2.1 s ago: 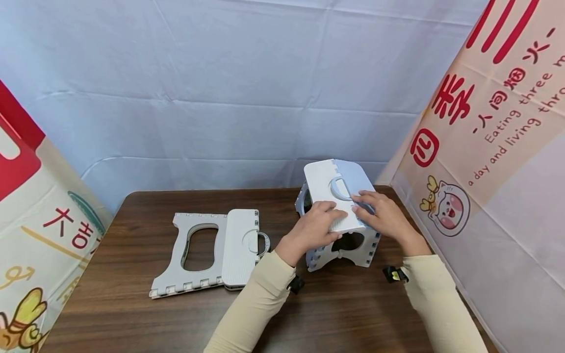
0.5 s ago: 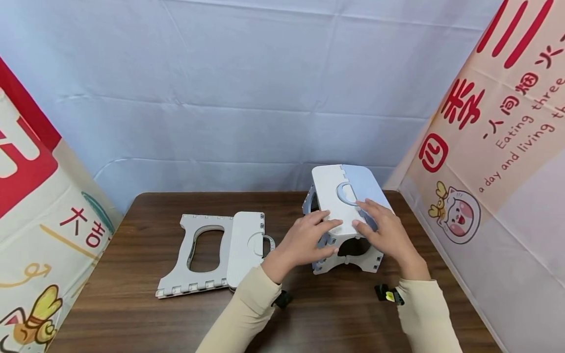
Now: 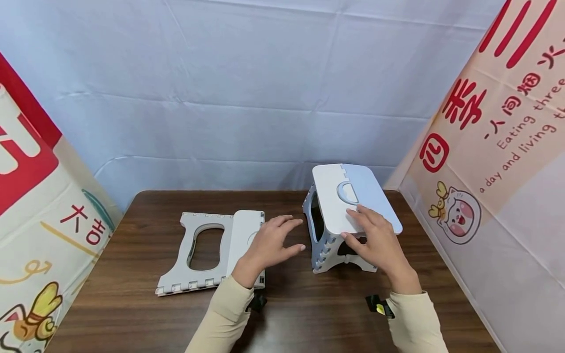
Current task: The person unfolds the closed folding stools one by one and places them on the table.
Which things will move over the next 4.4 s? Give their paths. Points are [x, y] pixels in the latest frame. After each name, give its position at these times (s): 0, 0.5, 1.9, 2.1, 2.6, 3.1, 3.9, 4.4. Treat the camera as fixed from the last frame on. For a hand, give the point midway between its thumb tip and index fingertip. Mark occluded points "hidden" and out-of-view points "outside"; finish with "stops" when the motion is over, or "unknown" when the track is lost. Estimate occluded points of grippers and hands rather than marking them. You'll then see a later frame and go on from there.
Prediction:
left hand: [309, 234] [279, 234] [238, 242] [232, 243] [217, 248] [207, 258] [193, 277] [192, 276]
right hand: [353, 224] [333, 227] [290, 242] [285, 244] [277, 244] stops

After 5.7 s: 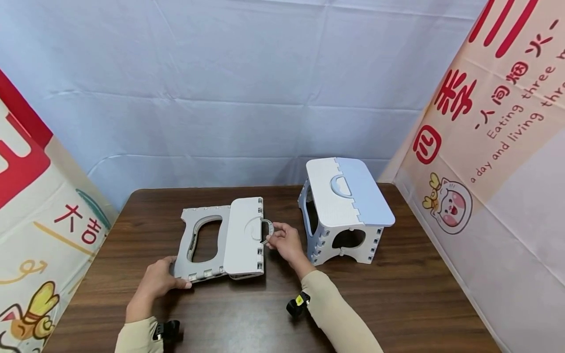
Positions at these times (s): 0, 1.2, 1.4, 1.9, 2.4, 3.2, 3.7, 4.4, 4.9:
light grey folding stool: [224, 241] [226, 235] [226, 233] [226, 231] [226, 228] [227, 226] [229, 223] [230, 220] [230, 218]
left hand: [191, 271] [195, 270] [195, 270] [198, 269] [201, 267] [203, 267] [207, 265] [214, 262] [216, 260]
right hand: [276, 230] [277, 215] [277, 213] [275, 209] [275, 205] [270, 198] [266, 192] [265, 186] [263, 182]

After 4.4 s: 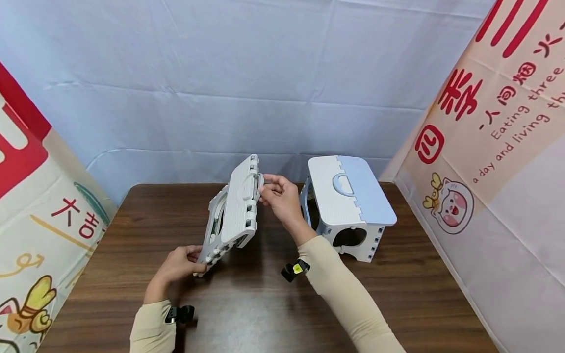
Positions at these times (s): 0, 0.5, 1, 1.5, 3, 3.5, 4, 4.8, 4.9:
light grey folding stool: [230, 216] [230, 214] [230, 213] [228, 212] [221, 210] stops
left hand: [212, 258] [214, 256] [217, 258] [220, 258] [227, 261] [225, 264] [220, 251] [222, 245] [222, 245]
right hand: [267, 182] [265, 178] [260, 175] [255, 174] [231, 175] stops

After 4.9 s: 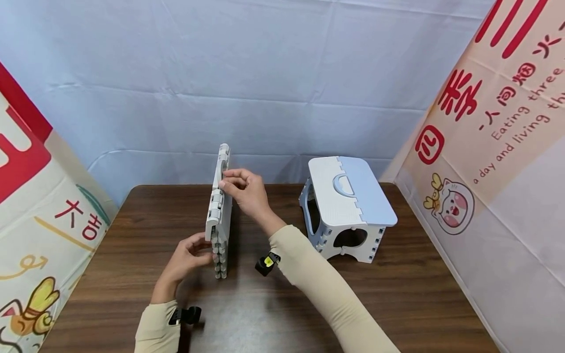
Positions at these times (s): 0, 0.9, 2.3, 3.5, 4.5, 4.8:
right hand: [229, 179] [224, 189] [231, 236] [223, 244] [227, 243] [230, 243]

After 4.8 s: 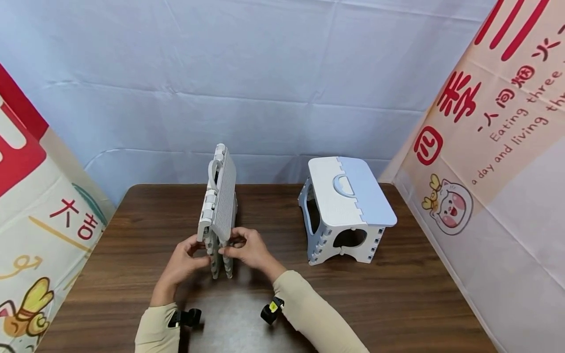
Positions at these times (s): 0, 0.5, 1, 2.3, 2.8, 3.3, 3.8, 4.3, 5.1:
left hand: [219, 250] [217, 250] [218, 250] [221, 251] [217, 252] [215, 252] [212, 252] [210, 251] [206, 250]
right hand: [230, 243] [232, 244] [234, 244] [249, 245] [251, 245] [253, 245] [255, 245] stops

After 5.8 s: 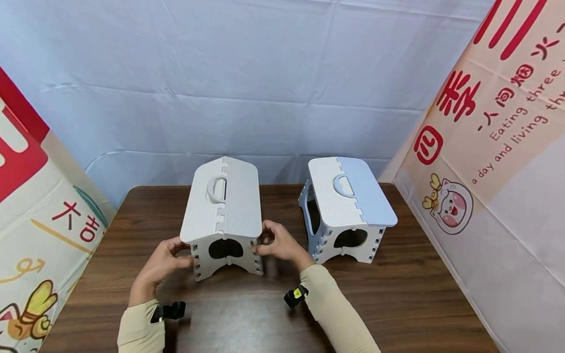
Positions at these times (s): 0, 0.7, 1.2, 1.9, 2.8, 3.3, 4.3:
left hand: [205, 252] [204, 251] [203, 251] [188, 223] [214, 215] stops
right hand: [262, 244] [263, 244] [262, 243] [267, 207] [244, 207] stops

